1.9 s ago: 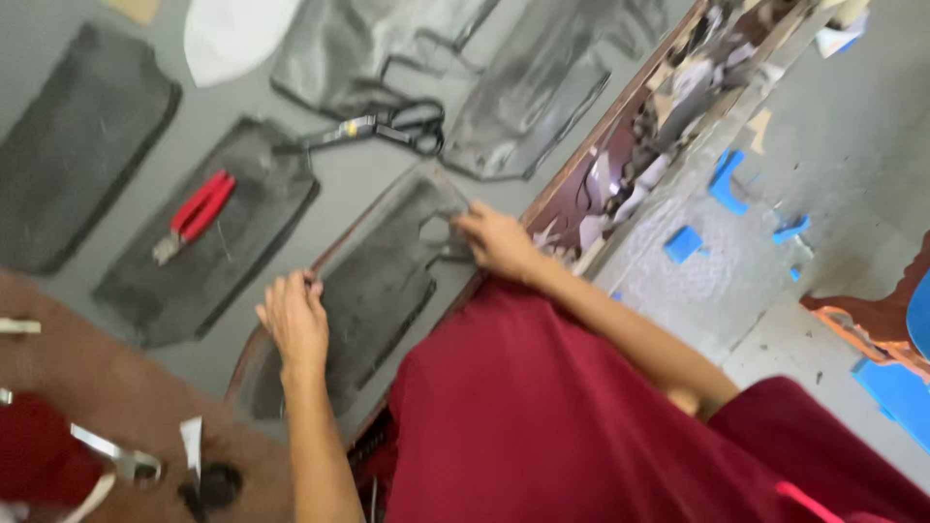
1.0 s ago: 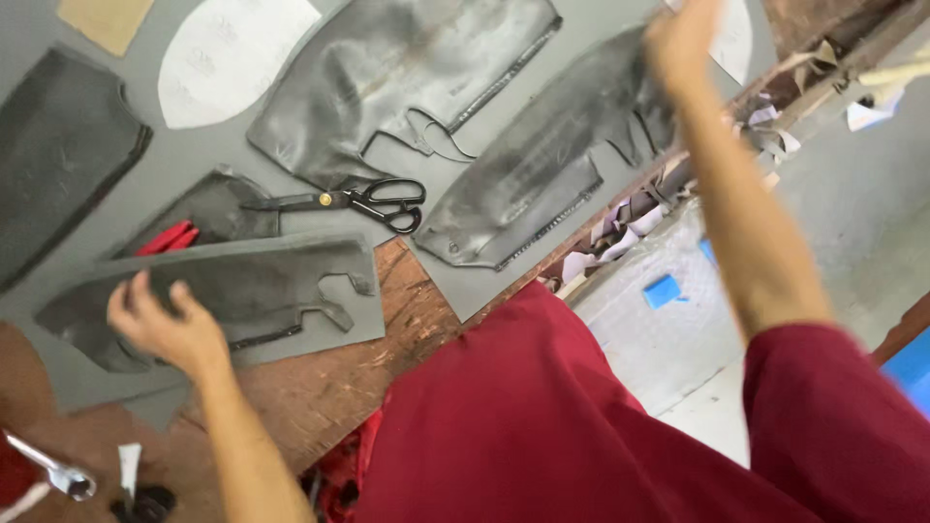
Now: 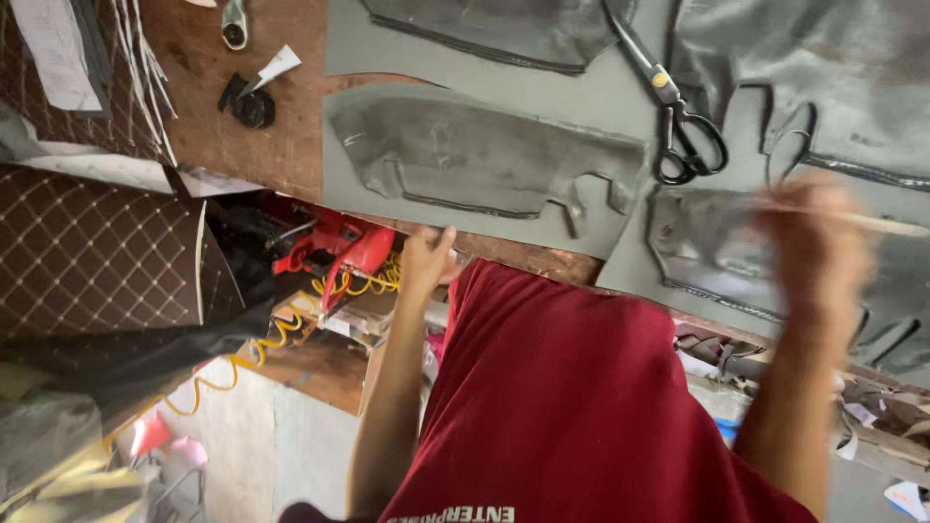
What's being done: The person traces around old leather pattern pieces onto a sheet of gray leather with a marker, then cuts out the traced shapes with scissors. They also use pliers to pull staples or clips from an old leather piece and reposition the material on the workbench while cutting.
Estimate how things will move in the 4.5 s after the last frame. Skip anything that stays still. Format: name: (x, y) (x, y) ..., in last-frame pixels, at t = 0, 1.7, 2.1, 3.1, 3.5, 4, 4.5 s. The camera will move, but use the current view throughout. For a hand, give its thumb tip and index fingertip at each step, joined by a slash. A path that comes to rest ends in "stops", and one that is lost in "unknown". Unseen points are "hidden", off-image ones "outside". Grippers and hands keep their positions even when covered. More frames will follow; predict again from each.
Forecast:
cut gray leather panel: (472, 174) hidden (387, 218) stops
narrow old dark leather pattern piece: (480, 153) (388, 154) hidden hidden hidden hidden hidden
white marking pencil: (850, 219) (389, 250) (361, 245) (363, 262) (372, 274) (359, 276) (358, 279)
right hand: (808, 195)/(777, 213) (388, 238)/(381, 229) (353, 241)/(355, 234) (352, 259)/(354, 252) (361, 262)/(366, 258) (347, 264)/(351, 257) (351, 269)/(353, 259)

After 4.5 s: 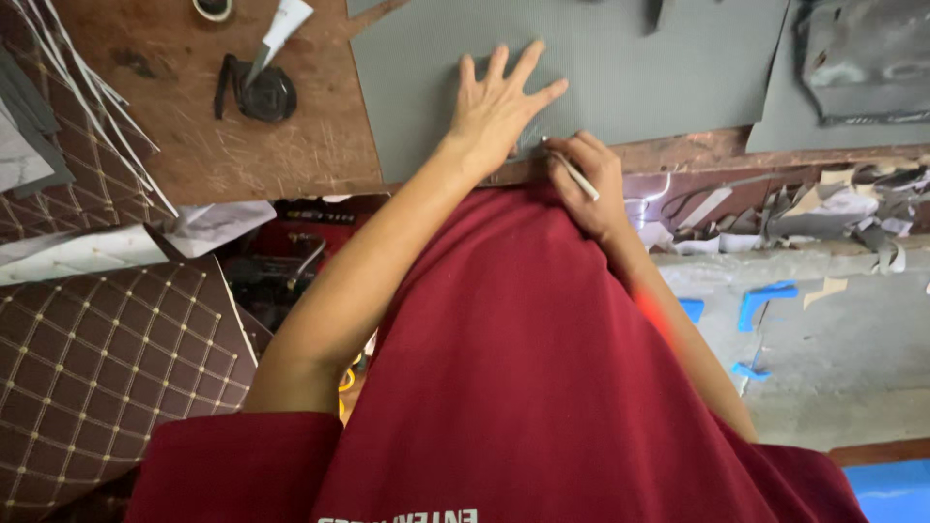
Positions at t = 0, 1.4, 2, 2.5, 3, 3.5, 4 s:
white marking pencil: (573, 171) (535, 208) (528, 217) (575, 184) (535, 183) (545, 176) (535, 185)
left hand: (505, 139)/(564, 79) (498, 163)/(557, 86) (499, 166)/(559, 90) (492, 168)/(548, 85) (486, 169)/(540, 86) stops
right hand: (555, 160)/(549, 145) (545, 190)/(540, 139) (538, 201)/(535, 151) (556, 160)/(532, 163) (526, 185)/(520, 172) (532, 177)/(526, 164) (530, 181)/(526, 166)

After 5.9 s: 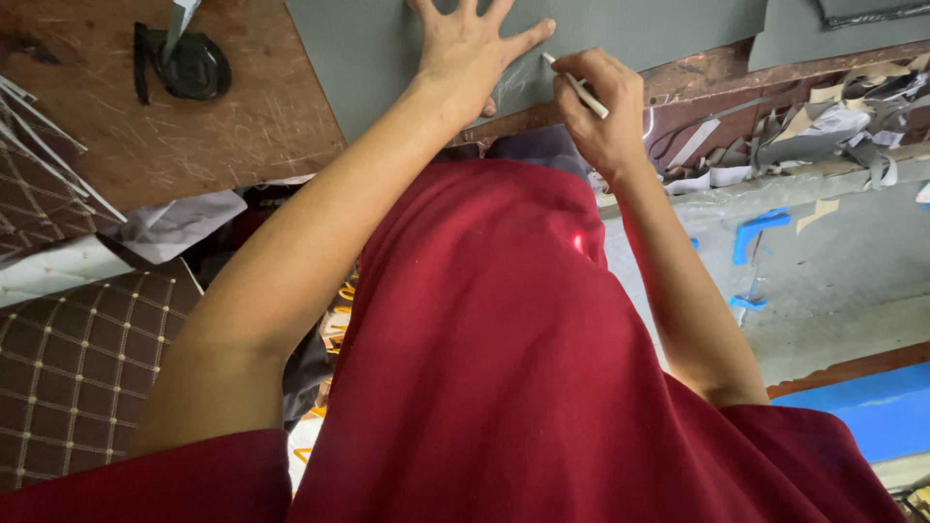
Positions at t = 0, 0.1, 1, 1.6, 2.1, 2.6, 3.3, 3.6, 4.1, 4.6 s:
cut gray leather panel: (545, 17) (545, 17) (545, 17) (545, 17) (545, 17) (557, 9) outside outside outside outside
white marking pencil: (577, 87) (573, 88) (649, 90) (624, 100) (604, 128) (691, 168) (661, 61) outside outside outside
left hand: (482, 110)/(548, 22) (482, 112)/(546, 24) (486, 121)/(551, 34) (549, 111)/(599, 17) (542, 102)/(588, 9) outside (683, 16)/outside outside outside outside
right hand: (561, 80)/(557, 69) (560, 82)/(557, 73) (623, 86)/(616, 78) (616, 90)/(611, 70) (599, 116)/(594, 100) (676, 160)/(661, 127) (639, 80)/outside (752, 9)/outside outside outside

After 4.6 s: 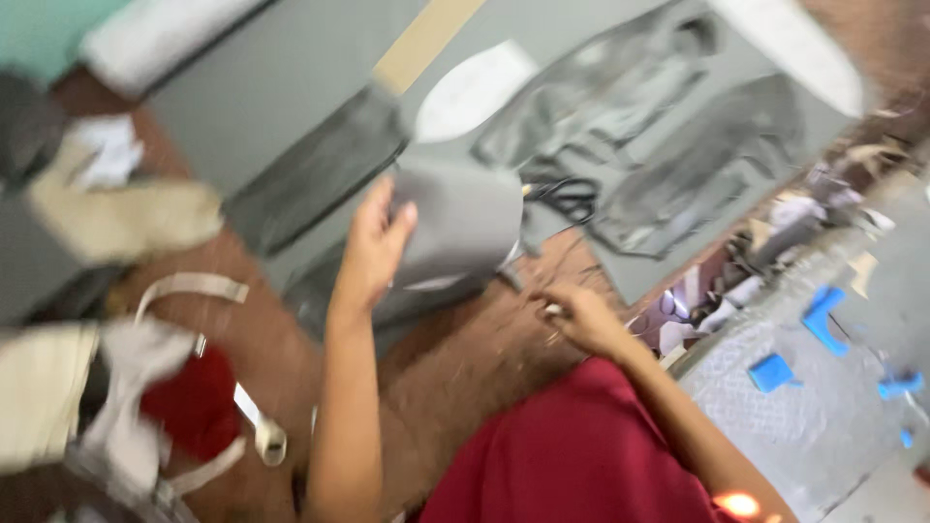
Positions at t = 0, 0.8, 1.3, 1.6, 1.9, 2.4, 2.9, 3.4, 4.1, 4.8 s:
curved old dark leather pattern piece with slots: (705, 167) (705, 167) (705, 167) (705, 167) (705, 167) (681, 160) (679, 169) (688, 161) (685, 156) (675, 164)
white marking pencil: (554, 309) (643, 159) (696, 61) (725, 7) outside (788, 49) (808, 91) (798, 85) (793, 77) hidden
left hand: (412, 217)/(398, 186) (606, 110)/(600, 92) (558, 136)/(539, 134) (580, 194)/(559, 197) (580, 204)/(570, 194) (609, 211)/(589, 203) (623, 199)/(608, 188) (625, 204)/(612, 182) (622, 205)/(609, 188) (628, 218)/(606, 191)
right hand: (549, 313)/(538, 292) (652, 173)/(630, 148) unknown

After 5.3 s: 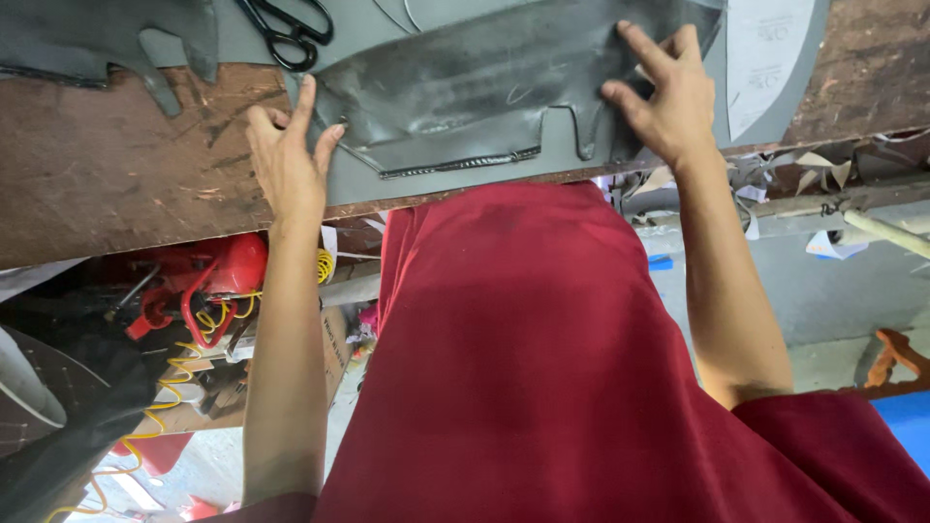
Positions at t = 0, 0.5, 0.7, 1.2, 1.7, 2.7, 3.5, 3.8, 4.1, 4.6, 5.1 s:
curved old dark leather pattern piece with slots: (516, 87) (519, 82) (519, 86) (532, 81) (532, 70) (532, 70) (532, 70) (532, 70) (532, 70) (523, 61) (513, 60)
white marking pencil: hidden (709, 90) (710, 92) (734, 86) (575, 49) (401, 110) (452, 124) (422, 75) (458, 50) (423, 64) (411, 68)
red-handled pliers: hidden hidden hidden hidden hidden outside outside (340, 86) (347, 61) (334, 62) (336, 66)
left hand: (340, 131)/(310, 71) (480, 163)/(469, 101) (484, 168)/(471, 100) (450, 135)/(435, 77) outside outside outside (358, 63)/(351, 30) (309, 17)/(301, 2) (254, 58)/(237, 54) (257, 62)/(224, 35)
right hand: (610, 95)/(630, 26) (671, 84)/(727, 37) (680, 84)/(724, 44) (703, 65)/(743, 28) (555, 36)/outside (383, 90)/(399, 72) (418, 81)/(428, 55) (373, 107)/(352, 12) (397, 71)/(399, 34) (367, 87)/(346, 31) (359, 83)/(348, 32)

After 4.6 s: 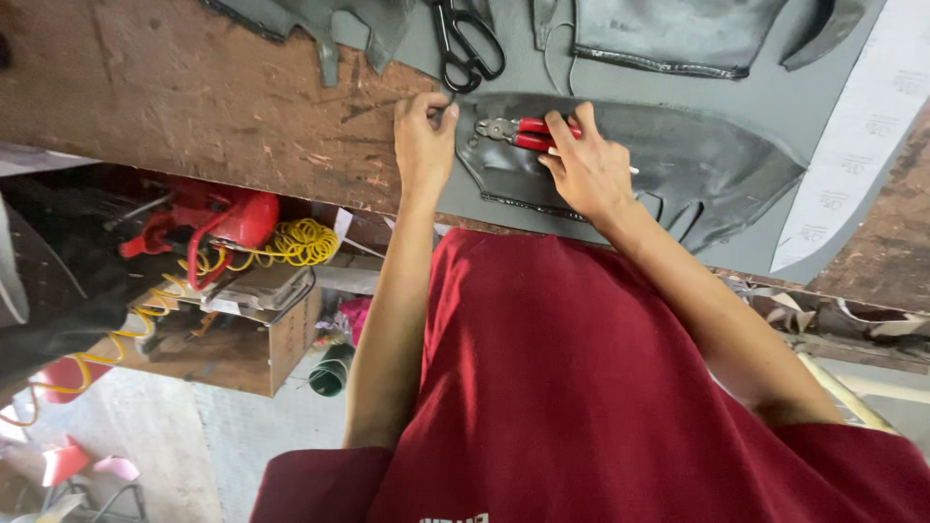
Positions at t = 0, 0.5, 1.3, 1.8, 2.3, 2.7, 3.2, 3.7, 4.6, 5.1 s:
white marking pencil: (596, 161) (585, 160) (543, 115) (498, 33) (504, 28) (526, 129) (564, 173) (717, 242) (830, 248) (855, 238)
red-handled pliers: (529, 134) (527, 134) (506, 120) (512, 123) (512, 123) (505, 118) (513, 120) stops
long white paper pattern strip: (857, 131) (857, 131) (857, 131) (857, 131) (857, 131) (857, 131) (857, 131) (857, 131) (831, 209) (873, 111)
left hand: (458, 102)/(446, 93) (457, 105)/(445, 77) (450, 127)/(456, 95) (446, 130)/(459, 96) (446, 132)/(457, 96) (452, 140)/(454, 99) (454, 144)/(452, 100) (448, 154)/(441, 105) (734, 255)/(818, 197) (733, 242)/(814, 184)
right hand: (539, 158)/(548, 115) (534, 153)/(546, 115) (518, 113)/(521, 83) (491, 41)/(501, 12) (509, 67)/(498, 39) (507, 140)/(503, 97) (543, 180)/(548, 136) (697, 235)/(723, 206) (804, 245)/(852, 212) (839, 231)/(881, 207)

